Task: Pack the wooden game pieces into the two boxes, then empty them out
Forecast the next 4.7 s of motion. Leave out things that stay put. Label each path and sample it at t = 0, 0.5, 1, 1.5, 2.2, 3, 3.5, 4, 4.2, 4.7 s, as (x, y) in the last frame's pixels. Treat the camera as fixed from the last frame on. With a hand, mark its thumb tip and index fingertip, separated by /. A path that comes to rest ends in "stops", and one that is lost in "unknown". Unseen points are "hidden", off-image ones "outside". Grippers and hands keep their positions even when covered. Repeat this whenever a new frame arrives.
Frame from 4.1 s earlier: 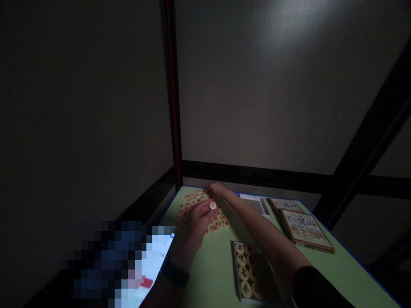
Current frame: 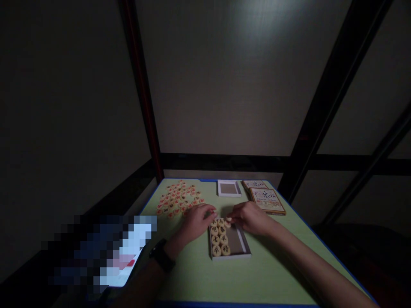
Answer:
round wooden piece with red character: hidden hidden hidden hidden hidden hidden hidden (209, 184) (225, 196) (233, 203)
left hand: (216, 214)/(218, 212) (217, 217)/(220, 221) (216, 216)/(218, 220) (212, 213)/(214, 217) (191, 194)/(192, 194) (193, 190)/(192, 189) (190, 188)/(189, 186) (209, 186)/(208, 185) (230, 201)/(226, 196) (225, 204)/(219, 198)
right hand: (230, 219)/(227, 222) (235, 225)/(228, 223) (234, 226)/(229, 223) (235, 224)/(229, 222) (232, 202)/(237, 209) (232, 203)/(236, 209) (232, 202)/(237, 209) (230, 205)/(228, 197) (227, 208)/(225, 195) (233, 205)/(229, 206)

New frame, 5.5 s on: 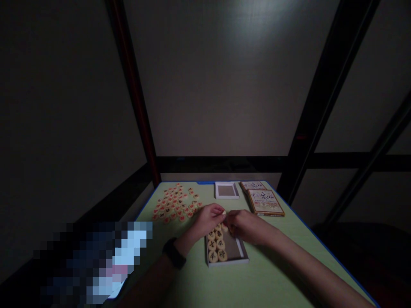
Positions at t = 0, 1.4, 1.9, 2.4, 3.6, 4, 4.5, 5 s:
round wooden piece with red character: (224, 213) (228, 218) (231, 224) stops
left hand: (225, 216)/(224, 213) (232, 226)/(230, 217) (217, 216)/(224, 210) (217, 213)/(224, 212) (195, 194)/(199, 193) (196, 206)/(202, 204) (202, 201)/(205, 200) (226, 217)/(226, 210)
right hand: (236, 229)/(233, 233) (231, 223)/(223, 221) (237, 228)/(233, 228) (235, 227)/(229, 224) (233, 209)/(229, 209) (234, 209)/(230, 210) (231, 207)/(225, 203) (226, 213)/(220, 209)

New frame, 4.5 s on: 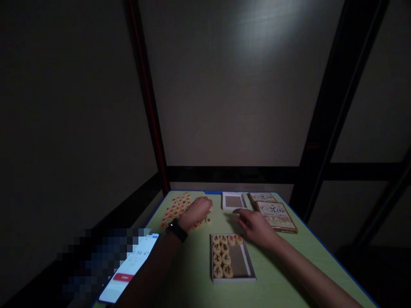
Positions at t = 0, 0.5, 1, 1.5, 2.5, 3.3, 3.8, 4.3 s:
round wooden piece with red character: hidden (228, 221) (233, 248) (235, 256) (232, 249) hidden hidden hidden
round wooden piece with red character: hidden hidden (221, 215) (221, 216) (224, 227) (232, 251) stops
left hand: (208, 211)/(212, 211) (232, 229)/(232, 222) (225, 221)/(225, 216) (225, 221)/(223, 217) (228, 237)/(227, 225) (223, 224)/(223, 218) (224, 224)/(223, 220) (196, 209)/(197, 209)
right hand: (237, 219)/(232, 215) (232, 225)/(226, 220) (236, 245)/(235, 245) (241, 258)/(240, 258) (236, 234)/(227, 229) (238, 252)/(235, 251) (237, 253)/(236, 249) (235, 236)/(235, 241)

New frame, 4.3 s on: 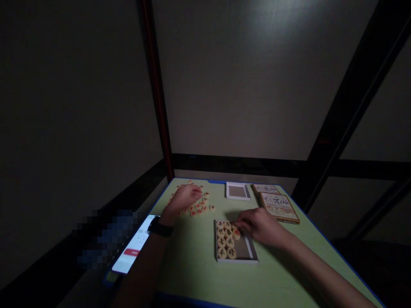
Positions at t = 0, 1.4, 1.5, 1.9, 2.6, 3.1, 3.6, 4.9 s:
round wooden piece with red character: hidden hidden hidden hidden hidden (196, 210) (200, 219) (201, 218)
left hand: (201, 196)/(202, 197) (196, 208)/(198, 207) (192, 209)/(196, 208) (185, 212)/(192, 210) (190, 214)/(194, 212) (192, 209)/(196, 209) (198, 222)/(201, 221) (177, 214)/(181, 212)
right hand: (239, 223)/(238, 227) (240, 214)/(240, 218) (240, 214)/(240, 219) (239, 215)/(239, 220) (238, 215)/(239, 220) (238, 215)/(240, 221) (238, 216)/(239, 222) (220, 201)/(215, 204)

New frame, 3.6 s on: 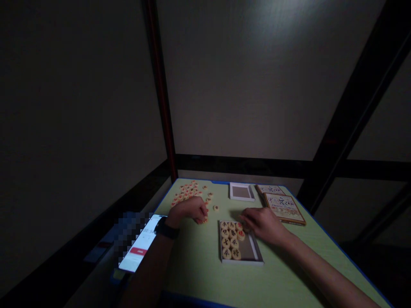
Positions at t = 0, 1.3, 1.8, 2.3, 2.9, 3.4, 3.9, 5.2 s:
left hand: (202, 223)/(205, 221) (181, 214)/(185, 213) (182, 216)/(185, 213) (183, 216)/(188, 209) (187, 201)/(191, 201) (190, 201)/(195, 202) (196, 216)/(203, 213) (193, 214)/(201, 211)
right hand: (243, 217)/(244, 223) (224, 201)/(219, 204) (209, 203)/(207, 205) (212, 205)/(206, 208) (216, 203)/(207, 205) (214, 205)/(208, 207) (210, 207)/(205, 209) (211, 207)/(203, 209)

